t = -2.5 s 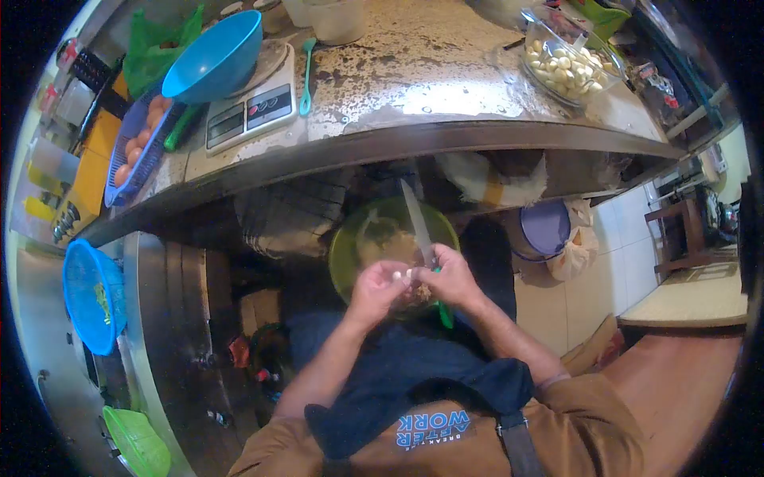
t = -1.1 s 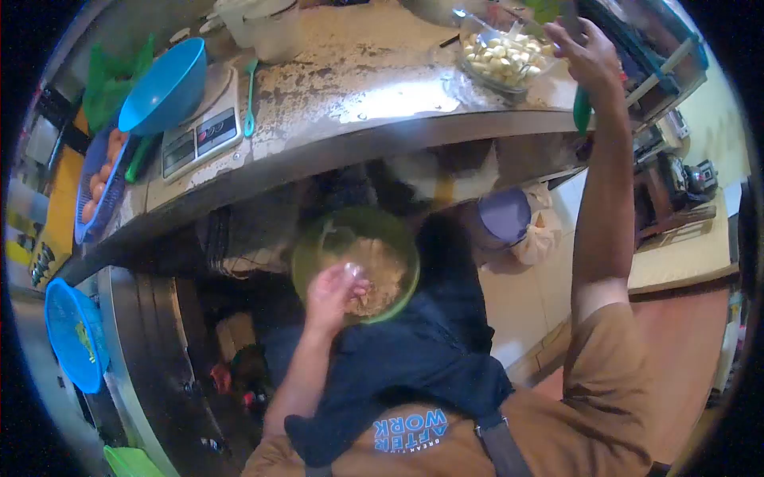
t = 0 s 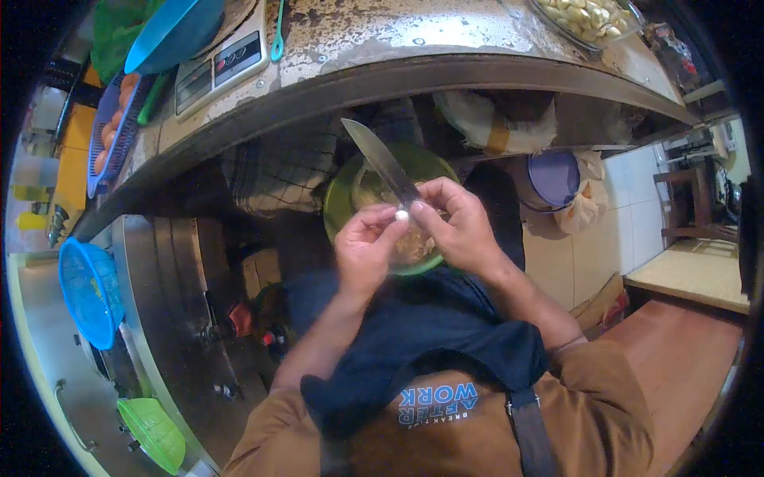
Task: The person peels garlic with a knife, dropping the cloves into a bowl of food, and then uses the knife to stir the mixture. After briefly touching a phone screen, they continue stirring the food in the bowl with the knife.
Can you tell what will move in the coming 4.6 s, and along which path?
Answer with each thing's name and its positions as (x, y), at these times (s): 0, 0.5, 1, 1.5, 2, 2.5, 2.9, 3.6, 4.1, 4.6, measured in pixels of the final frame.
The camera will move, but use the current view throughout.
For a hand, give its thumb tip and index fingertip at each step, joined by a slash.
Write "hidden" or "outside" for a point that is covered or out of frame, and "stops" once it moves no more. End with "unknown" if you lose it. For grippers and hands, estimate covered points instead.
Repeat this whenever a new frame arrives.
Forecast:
green-handled kitchen knife: (400, 186) (397, 189) (409, 185) (410, 190) (403, 196) (405, 196) (408, 198) (409, 188) (412, 175) (420, 169)
garlic clove: (401, 216) (403, 218) (404, 218) (401, 222) (398, 217) (401, 218) (405, 221) (402, 217) (398, 208) (397, 200)
left hand: (401, 221)/(392, 207) (404, 224)/(398, 213) (401, 224)/(395, 208) (397, 221)/(396, 207) (393, 213)/(388, 204) (398, 215)/(395, 207) (398, 219)/(397, 209) (399, 215)/(396, 204) (385, 203)/(388, 192) (394, 204)/(393, 186)
right hand: (417, 201)/(416, 194) (416, 209)/(418, 195) (418, 203)/(422, 192) (416, 200)/(416, 195) (414, 210)/(416, 201) (416, 209)/(421, 196) (415, 209)/(417, 201) (414, 203)/(416, 191) (416, 188)/(416, 180) (420, 180)/(420, 173)

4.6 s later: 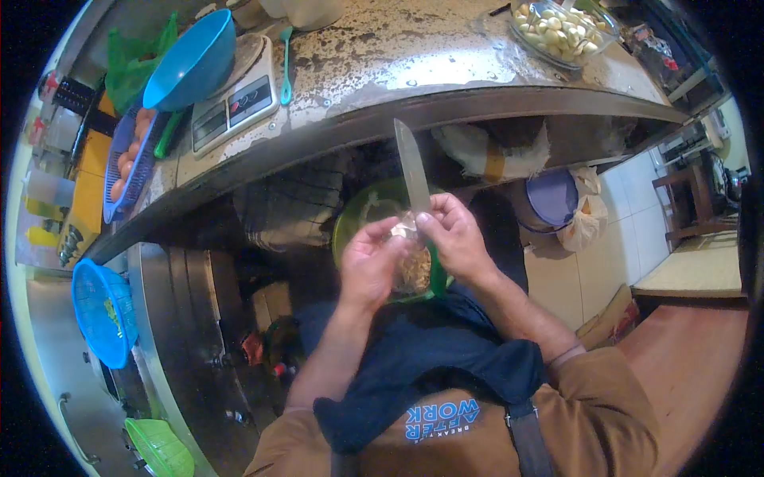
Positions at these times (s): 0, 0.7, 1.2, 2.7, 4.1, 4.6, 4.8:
green-handled kitchen knife: (419, 200) (427, 232) (416, 235) (449, 236) (450, 242) stops
garlic clove: (400, 230) (355, 245) (407, 259) hidden hidden hidden hidden
left hand: (397, 234)/(396, 217) (347, 244)/(349, 232) (397, 258)/(398, 252) (386, 254)/(390, 234) (387, 245)/(389, 228) (387, 247)/(391, 232) (382, 252)/(384, 244)
right hand: (420, 211)/(419, 204) (433, 247)/(438, 234) (419, 270)/(427, 250) (438, 251)/(438, 242) stops

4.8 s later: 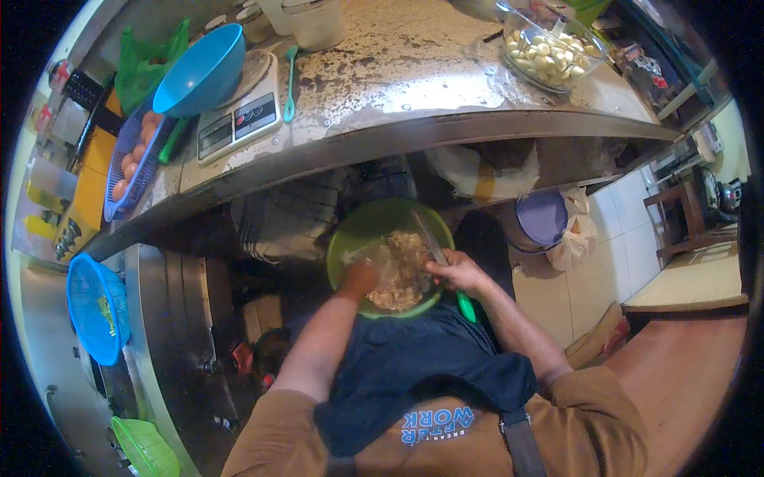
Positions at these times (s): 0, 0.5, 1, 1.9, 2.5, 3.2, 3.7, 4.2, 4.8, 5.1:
green-handled kitchen knife: (441, 259) (435, 251) (426, 261) (415, 260) (403, 254) (412, 248) (416, 238) (421, 240) (401, 251) (405, 243)
left hand: (374, 268)/(375, 261) (371, 269)/(368, 263) (372, 268)/(369, 267) (357, 260)/(364, 261) (386, 263)/(394, 260) (396, 272)/(399, 260) (398, 267)/(400, 253) (397, 264)/(392, 251) (383, 257)/(384, 250) (387, 262)/(393, 260)
right hand: (426, 263)/(428, 263) (425, 260)/(427, 258) (414, 272)/(418, 260) (407, 272)/(409, 262) (395, 272)/(402, 257) (404, 267)/(405, 254) (404, 261)/(405, 245) (404, 260)/(410, 246) (391, 269)/(398, 251) (399, 262)/(401, 248)

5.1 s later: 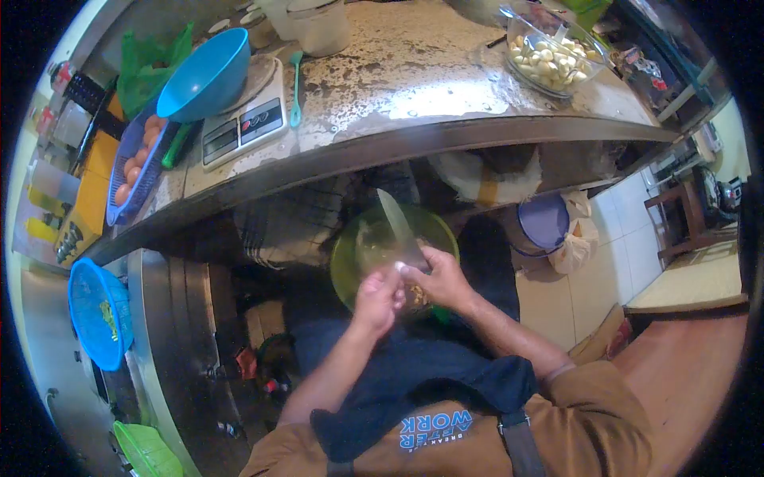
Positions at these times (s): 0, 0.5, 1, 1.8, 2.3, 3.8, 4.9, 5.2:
green-handled kitchen knife: (411, 248) (408, 255) (413, 247) (411, 249) (401, 235) (391, 253) (390, 248) (386, 249)
garlic clove: (399, 267) (396, 269) (395, 267) (394, 258) (387, 255) (394, 264) stops
garlic clove: hidden hidden (381, 287) (378, 277) (370, 273) (376, 288) stops
left hand: (393, 267)/(399, 265) (395, 267)/(395, 259) (398, 270)/(399, 265) (395, 261)/(396, 252) (388, 257)/(382, 245) (397, 270)/(398, 267) (396, 267)/(394, 265) (395, 270)/(390, 264)
right hand: (404, 268)/(406, 253) (404, 274)/(404, 261) (406, 265)/(407, 257) (402, 259)/(398, 253) (411, 252)/(407, 240) (404, 268)/(407, 256) stops

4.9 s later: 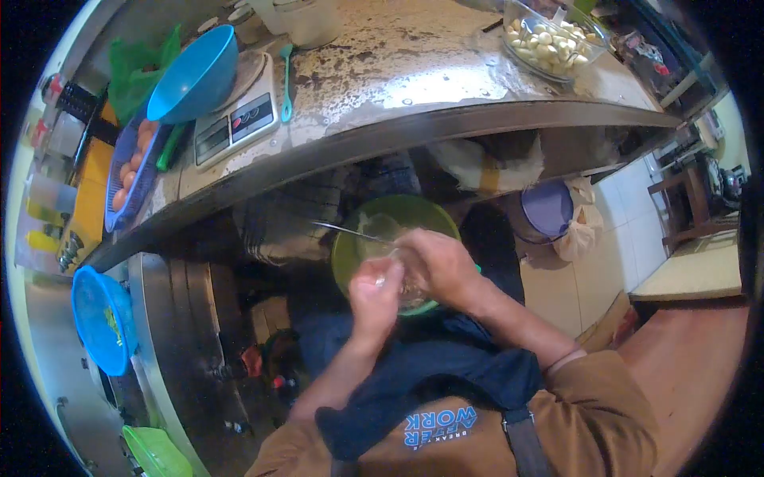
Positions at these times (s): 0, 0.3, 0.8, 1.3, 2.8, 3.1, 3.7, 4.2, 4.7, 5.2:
green-handled kitchen knife: (389, 242) (385, 243) (398, 223) (404, 220) (433, 215) (434, 229) (422, 251) (432, 239) (416, 246) (419, 240)
garlic clove: (394, 254) (393, 256) (397, 252) (401, 250) (381, 243) (384, 241) (382, 247) (388, 255) (400, 275) (407, 271)
garlic clove: (380, 281) (379, 283) (370, 267) (388, 274) hidden hidden hidden hidden hidden hidden
left hand: (396, 261)/(394, 259) (395, 264)/(390, 258) (390, 256)/(390, 243) (407, 257)/(398, 249) (381, 244)/(386, 231) (383, 244)/(387, 228) (383, 245)/(389, 239) (385, 256)/(390, 253) (405, 277)/(404, 271) (413, 278)/(408, 269)
right hand: (406, 257)/(404, 241) (405, 259)/(404, 242) (406, 237)/(408, 231) (412, 236)/(411, 230) (433, 228)/(433, 223) (449, 245)/(451, 236) (430, 263)/(432, 244) (414, 264)/(416, 232) (406, 274)/(410, 264) (416, 263)/(415, 258)

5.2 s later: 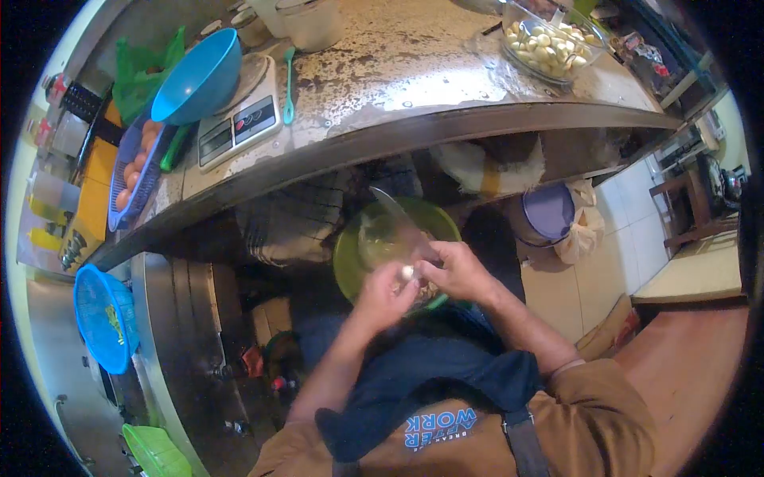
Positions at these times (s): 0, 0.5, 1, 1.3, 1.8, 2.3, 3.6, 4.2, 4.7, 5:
green-handled kitchen knife: (419, 241) (416, 247) (429, 233) (637, 52) (576, 129) (458, 220) (426, 247) (427, 248) (410, 245) (412, 238)
garlic clove: hidden hidden (388, 263) (386, 266) (360, 264) hidden (403, 277) (404, 274) (402, 273) (400, 265)
left hand: (413, 279)/(409, 270) (408, 281)/(402, 276) (400, 262)/(397, 263) (397, 268)/(392, 266) (369, 266)/(369, 268) unknown
right hand: (417, 264)/(415, 259) (411, 272)/(413, 263) (431, 254)/(428, 244) (605, 36)/(601, 28) (549, 145)/(553, 111) (443, 241)/(438, 209) (410, 277)/(412, 261) (412, 273)/(412, 264) (415, 271)/(411, 262) (414, 265)/(414, 257)

